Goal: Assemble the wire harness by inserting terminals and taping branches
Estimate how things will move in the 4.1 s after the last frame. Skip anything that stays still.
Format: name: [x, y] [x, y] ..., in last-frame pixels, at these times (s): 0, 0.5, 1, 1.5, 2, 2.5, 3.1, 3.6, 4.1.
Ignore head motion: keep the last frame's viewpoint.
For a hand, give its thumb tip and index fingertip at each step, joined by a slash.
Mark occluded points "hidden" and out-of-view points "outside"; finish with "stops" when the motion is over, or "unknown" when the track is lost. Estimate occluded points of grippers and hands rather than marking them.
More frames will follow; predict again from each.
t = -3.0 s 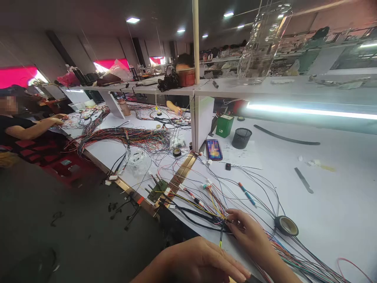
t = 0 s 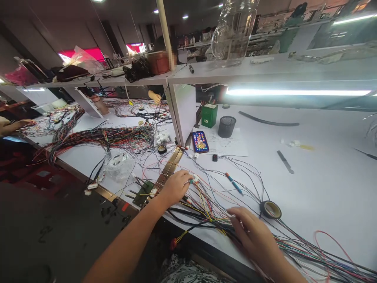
multicolored wire harness: [223, 225] [222, 224] [223, 224] [219, 221] [224, 223] [224, 223] [219, 222] [213, 219] [216, 215]
black tape roll: [271, 210] [271, 210] [271, 210] [271, 210] [271, 210] [269, 204] [294, 193] stops
blue and orange pen-shaped tool: [234, 184] [234, 184] [234, 184] [234, 184] [251, 170] [290, 170] stops
left hand: [188, 183]/[195, 179] [193, 178]/[196, 171] [192, 184]/[192, 182] [186, 192]/[194, 197] [194, 218]/[193, 221] [189, 215]/[189, 226] [190, 219]/[192, 228] [186, 213]/[192, 209] [190, 218]/[191, 220]
right hand: [233, 220]/[226, 214] [206, 192]/[204, 195] [210, 203]/[209, 204] [206, 207]/[201, 201] [250, 176]/[246, 169] [274, 213]/[267, 206] [218, 176]/[220, 180] unknown

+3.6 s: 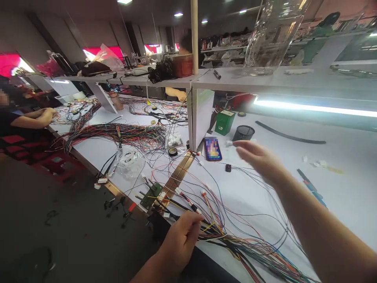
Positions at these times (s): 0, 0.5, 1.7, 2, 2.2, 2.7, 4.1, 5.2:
multicolored wire harness: [229, 240] [233, 236] [241, 252] [242, 252] [242, 251] [244, 249] [256, 253] [242, 250]
black tape roll: [322, 223] [322, 223] [322, 223] [322, 223] [322, 223] [322, 223] [322, 223] [231, 218]
left hand: [199, 227]/[204, 222] [205, 234]/[203, 236] [189, 215]/[192, 223] [189, 214]/[190, 222] [189, 211]/[190, 216] [195, 208]/[194, 209] [222, 221]/[226, 223] [228, 214]/[232, 208]

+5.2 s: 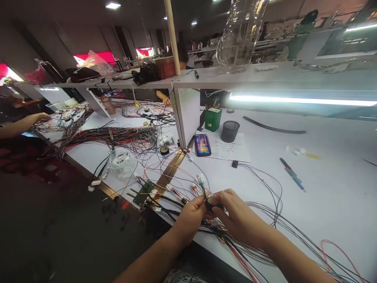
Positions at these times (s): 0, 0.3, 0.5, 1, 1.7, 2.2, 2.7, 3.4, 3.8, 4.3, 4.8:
multicolored wire harness: [223, 231] [222, 231] [222, 232] [218, 229] [217, 229] [217, 227] [220, 226] [222, 227] [222, 230] [224, 230] [228, 237]
black tape roll: [213, 204] [213, 204] [212, 204] [212, 208] [203, 212] [211, 215] [219, 217] [218, 218] [214, 219] [210, 221] [211, 221]
left hand: [211, 201]/[216, 196] [211, 206]/[217, 199] [208, 202]/[214, 198] [208, 208]/[209, 193] [200, 200]/[205, 198] [206, 210]/[211, 209] [203, 201]/[207, 202] [205, 190]/[211, 197] [228, 203]/[228, 207] [219, 202]/[219, 209] [230, 224]/[232, 223]
right hand: [218, 208]/[216, 210] [216, 205]/[218, 213] [215, 202]/[216, 207] [208, 205]/[206, 205] [208, 217]/[202, 202] [205, 207]/[202, 193] [218, 213]/[211, 207] [219, 216]/[213, 207] [216, 211]/[214, 198] [218, 217]/[213, 208] [211, 212]/[212, 203]

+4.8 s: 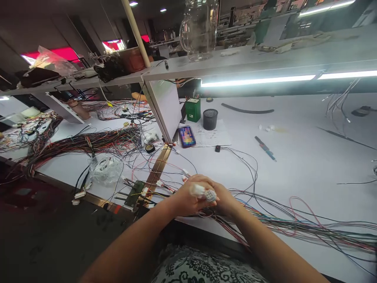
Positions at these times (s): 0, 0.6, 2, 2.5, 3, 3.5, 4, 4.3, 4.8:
multicolored wire harness: [215, 215] [215, 209] [211, 211] [212, 211] [212, 213] [211, 213] [206, 213] [206, 213] [204, 219]
black tape roll: [200, 205] [200, 204] [210, 196] [213, 197] [214, 190] [215, 182] [225, 171] stops
left hand: [215, 203]/[218, 202] [208, 190]/[210, 190] [199, 195]/[201, 195] [204, 201]/[204, 195] [203, 203]/[204, 196] [202, 199]/[198, 196] [197, 198]/[198, 193] [199, 211]/[201, 199] [178, 236]/[184, 231]
right hand: [200, 197]/[200, 189] [210, 207]/[205, 200] [210, 201]/[210, 192] [217, 200]/[210, 195] [207, 202]/[204, 200] [214, 198]/[206, 198] [206, 215]/[197, 214] [197, 205]/[197, 202] [198, 223]/[198, 224]

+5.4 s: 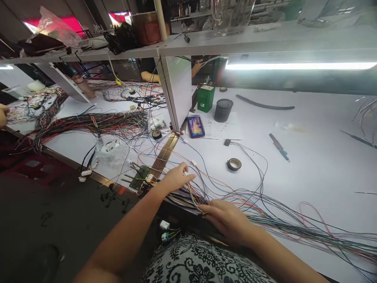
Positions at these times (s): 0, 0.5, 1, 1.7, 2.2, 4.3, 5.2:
multicolored wire harness: [207, 207] [211, 207] [211, 208] [211, 205] [207, 204] [213, 214] [219, 213]
left hand: [194, 176]/[189, 173] [188, 195]/[177, 201] [177, 193]/[173, 202] [177, 198]/[181, 200] [165, 199]/[169, 205] [164, 201]/[167, 208] [170, 202]/[168, 205]
right hand: [210, 213]/[200, 207] [185, 206]/[181, 213] [200, 183]/[199, 180] [193, 204]/[190, 204] [201, 208]/[198, 208] [268, 270]/[258, 263] outside

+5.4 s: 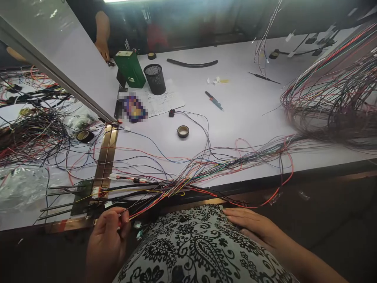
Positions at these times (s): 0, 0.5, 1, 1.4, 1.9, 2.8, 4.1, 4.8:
multicolored wire harness: [179, 185] [183, 183] [180, 182] [181, 183] [182, 186] [186, 182] stops
left hand: [121, 208]/[124, 213] [120, 204]/[120, 208] [116, 204]/[120, 205] [118, 200]/[120, 197] [128, 206]/[119, 197] [172, 188]/[172, 193] [170, 192]/[172, 187] [169, 190]/[171, 190]
right hand: [242, 233]/[226, 219] [247, 202]/[241, 202] [197, 175]/[191, 175] [212, 174]/[206, 174] [197, 187]/[191, 188] [212, 179]/[207, 176] [211, 176]/[203, 176] [207, 178]/[204, 179]

